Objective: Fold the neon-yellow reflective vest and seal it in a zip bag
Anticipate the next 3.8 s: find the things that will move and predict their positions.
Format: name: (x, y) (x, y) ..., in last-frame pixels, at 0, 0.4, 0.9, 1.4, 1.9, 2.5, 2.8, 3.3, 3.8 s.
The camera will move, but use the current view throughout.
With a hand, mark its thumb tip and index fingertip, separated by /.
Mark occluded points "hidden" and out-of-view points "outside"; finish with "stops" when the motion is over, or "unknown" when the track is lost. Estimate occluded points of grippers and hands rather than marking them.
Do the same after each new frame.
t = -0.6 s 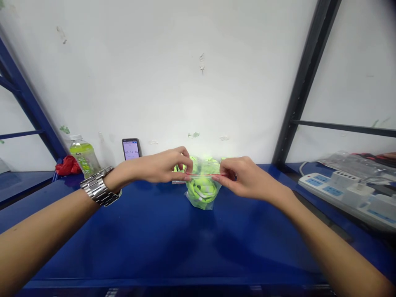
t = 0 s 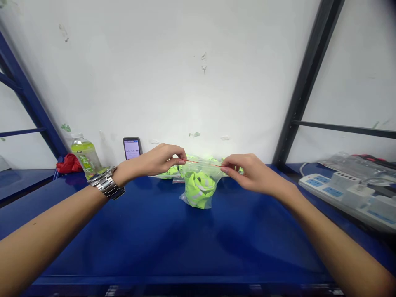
clear zip bag containing neon-yellow vest: (200, 186) (207, 189) (207, 190) (207, 192) (206, 194) stops
left hand: (185, 162)/(187, 164) (193, 165)/(191, 163) (190, 166)/(193, 161) (193, 170)/(197, 166) (193, 170)/(190, 173) (199, 174)/(197, 176) (201, 174)/(199, 177) (207, 175)/(202, 180) (199, 172)/(197, 174)
right hand: (223, 172)/(224, 175) (226, 168)/(226, 169) (227, 167)/(229, 171) (226, 170)/(227, 174) (224, 173)/(226, 176) (220, 174)/(219, 176) (217, 175)/(218, 177) (212, 176)/(212, 178) (222, 173)/(221, 176)

